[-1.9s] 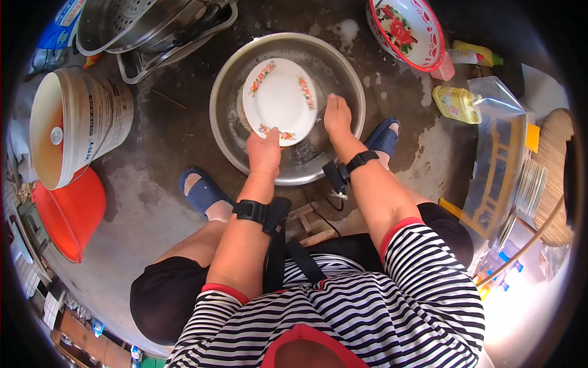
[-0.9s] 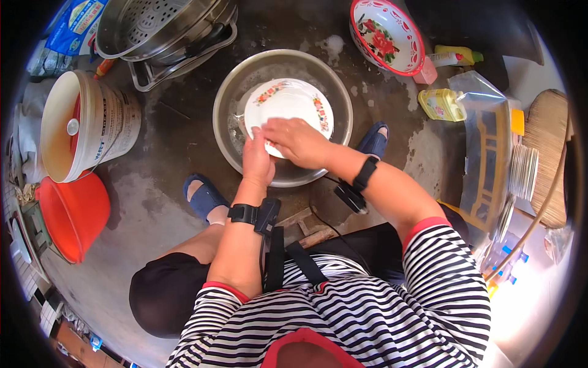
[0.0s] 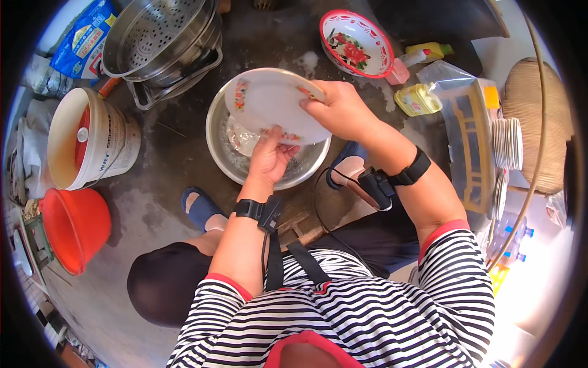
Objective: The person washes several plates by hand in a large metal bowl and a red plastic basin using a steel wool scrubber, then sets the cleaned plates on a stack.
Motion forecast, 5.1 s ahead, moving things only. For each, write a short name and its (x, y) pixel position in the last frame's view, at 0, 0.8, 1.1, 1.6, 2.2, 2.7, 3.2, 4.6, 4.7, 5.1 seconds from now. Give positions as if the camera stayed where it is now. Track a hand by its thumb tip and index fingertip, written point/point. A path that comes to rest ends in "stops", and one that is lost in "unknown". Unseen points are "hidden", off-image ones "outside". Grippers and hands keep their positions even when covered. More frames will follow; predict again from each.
white floral-rimmed plate: (276, 106) (281, 104) (302, 81) (507, 160) (499, 201) (504, 195) (504, 195) (504, 195) hidden hidden
white floral-rimmed plate: (246, 136) (246, 136) (246, 136) (246, 136) (246, 136) (246, 136) (246, 136) (265, 143) (266, 140) (261, 141)
steel wool scrubber: hidden (286, 160) (286, 160) (286, 160) (286, 160) (286, 160) (286, 160) (265, 116) (253, 121) (276, 132)
left hand: (276, 127)/(284, 124) (253, 116)/(248, 106) (270, 113)/(269, 99) (263, 130)/(264, 123) (250, 143)/(252, 139) (255, 148)/(253, 141) (249, 160)/(248, 158) (258, 157)/(252, 153) (254, 153)/(254, 150) (240, 153)/(251, 148)
right hand: (305, 104)/(298, 93) (327, 102)/(317, 91) (336, 74)/(329, 62) (509, 187)/(510, 181) (497, 214)/(495, 211) (492, 157)/(486, 158) (325, 129)/(327, 128) (271, 127)/(269, 117) (259, 131)/(256, 122) (282, 145)/(278, 139)

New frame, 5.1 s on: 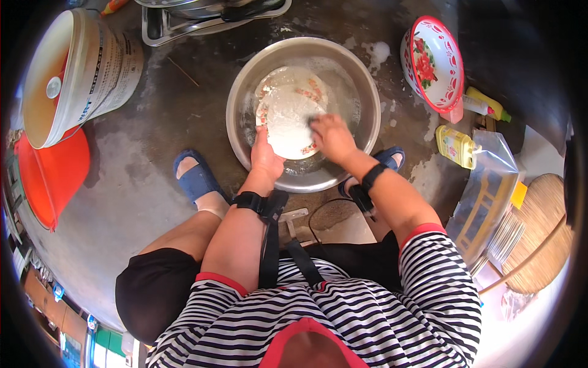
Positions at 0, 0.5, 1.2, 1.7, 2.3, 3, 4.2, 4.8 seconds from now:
white floral-rimmed plate: (292, 121) (291, 123) (293, 124) (293, 123) (295, 118) (295, 120) (304, 95) (278, 118)
steel wool scrubber: (314, 122) (313, 127) (311, 99) (306, 141) (273, 138) (283, 139) (358, 112) (322, 132)
left hand: (261, 125)/(275, 121) (256, 127)/(271, 121) (255, 125)/(277, 121) (256, 125)/(275, 120) (258, 123)/(277, 120) (256, 124)/(274, 119) (283, 114)/(288, 98) (258, 122)/(261, 112)
right hand: (313, 135)/(311, 126) (315, 141)/(309, 128) (311, 120)/(308, 105) (313, 154)/(307, 140) (284, 152)/(277, 137) (293, 152)/(286, 137) (356, 106)/(357, 104) (322, 134)/(325, 124)

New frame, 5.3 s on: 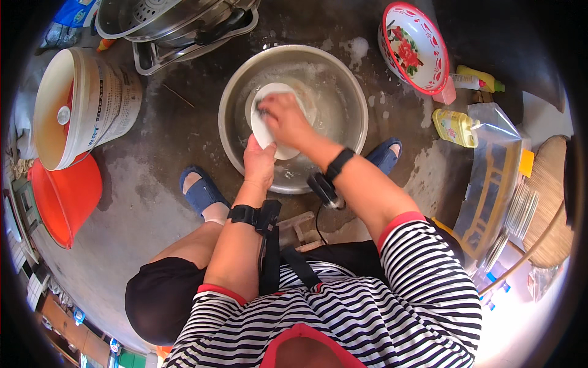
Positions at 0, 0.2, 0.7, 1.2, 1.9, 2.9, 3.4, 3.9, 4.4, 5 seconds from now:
steel wool scrubber: (263, 108) (301, 101) (262, 111) (323, 123) (293, 126) (287, 97) (290, 155) (268, 152) (273, 151) (279, 150)
left hand: (274, 143)/(268, 127) (276, 140)/(270, 127) (275, 142)/(270, 125) (266, 133)/(265, 124) (266, 134)/(263, 126) (266, 137)/(267, 130) (257, 131)/(269, 127) (240, 131)/(259, 124) (264, 136)/(262, 125) (264, 134)/(262, 127)
right hand: (269, 118)/(264, 108) (296, 105)/(299, 101) (274, 120)/(263, 109) (324, 130)/(319, 124) (300, 134)/(290, 122) (287, 101)/(285, 94) (300, 164)/(292, 162) (275, 164)/(274, 162) (259, 100)/(261, 100) (288, 162)/(285, 150)

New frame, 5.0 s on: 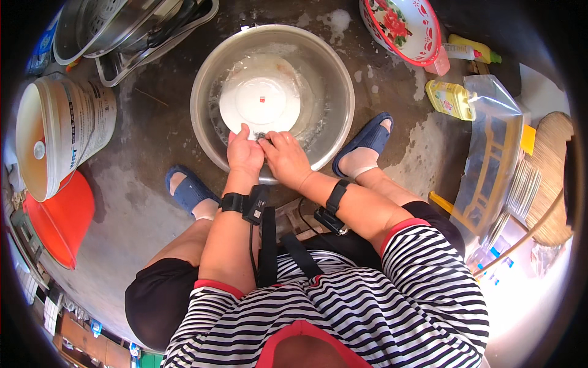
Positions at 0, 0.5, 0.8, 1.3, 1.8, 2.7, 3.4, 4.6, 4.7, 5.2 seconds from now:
white floral-rimmed plate: (260, 101) (261, 102) (258, 103) (263, 106) (259, 103) (258, 102) (265, 108) (256, 110) (256, 109) (291, 97)
steel wool scrubber: (262, 138) (259, 140) (315, 98) (291, 82) (261, 131) hidden (307, 138) stops
left hand: (245, 123)/(243, 115) (236, 122)/(252, 116) (238, 122)/(248, 116) (260, 131)/(251, 121) (252, 135)/(247, 114) (242, 124)/(239, 111) (241, 111)/(258, 99) (235, 123)/(251, 116) (242, 124)/(243, 118) (264, 109)/(267, 88)
right hand: (273, 150)/(268, 138) (269, 153)/(264, 148) (309, 111)/(311, 103) (287, 89)/(287, 80) (271, 141)/(258, 134) (310, 109)/(311, 101) (275, 138)/(267, 122) (267, 140)/(251, 132) (301, 139)/(290, 132) (320, 83)/(310, 65)

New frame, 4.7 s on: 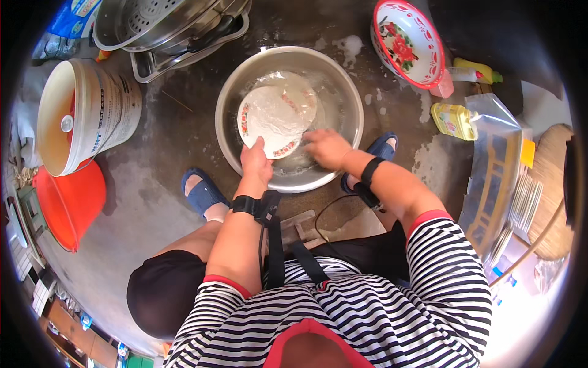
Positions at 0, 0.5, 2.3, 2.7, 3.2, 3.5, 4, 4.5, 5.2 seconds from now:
white floral-rimmed plate: (274, 122) (310, 108) (499, 179) (505, 265) (500, 250) (504, 246) stops
white floral-rimmed plate: (289, 95) (289, 95) (289, 95) (289, 95) (289, 95) (289, 95) (289, 95) (289, 95) (279, 118)
steel wool scrubber: (319, 151) (319, 151) (319, 151) (319, 151) (319, 151) (319, 151) (319, 151) (310, 144) (304, 100)
left hand: (260, 135)/(260, 130) (284, 117)/(289, 98) (287, 124)/(284, 115) (274, 124)/(272, 119) (260, 134)/(259, 129) (277, 137)/(272, 133) (268, 137)/(264, 134) (271, 129)/(271, 129) (262, 134)/(259, 125)
right hand: (314, 153)/(303, 146) (333, 97)/(326, 81) (501, 165)/(502, 154) (495, 269)/(495, 265) (484, 250)/(483, 252) (498, 244)/(491, 239) (484, 142)/(477, 133) (318, 150)/(321, 136) (308, 113)/(312, 102)

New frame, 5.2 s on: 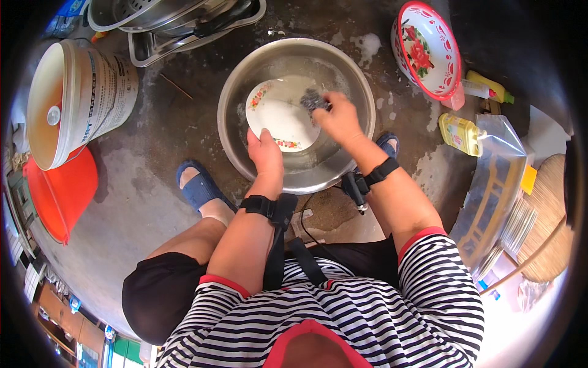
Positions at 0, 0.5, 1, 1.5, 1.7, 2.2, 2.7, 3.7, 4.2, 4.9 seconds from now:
white floral-rimmed plate: (284, 114) (292, 129) (295, 131) (295, 134) (298, 134) (288, 127) (294, 136) (295, 120) (293, 134) (283, 105)
steel wool scrubber: (314, 100) (288, 100) (289, 103) (308, 102) (272, 110) (317, 126) (306, 103) (261, 137) (290, 105) (345, 113)
left hand: (265, 130)/(261, 120) (274, 136)/(275, 127) (269, 134)/(275, 129) (262, 134)/(270, 131) (260, 130)/(274, 130) (260, 131)/(267, 128) (264, 136)/(270, 135) (254, 133)/(269, 130) (260, 135)/(274, 131) (270, 116)/(269, 102)
right hand: (317, 113)/(321, 101) (293, 114)/(287, 99) (293, 113)/(286, 103) (314, 124)/(305, 112) (281, 119)/(272, 102) (319, 137)/(309, 125) (306, 118)/(299, 107) (276, 147)/(260, 136) (296, 120)/(286, 109) (346, 117)/(341, 104)

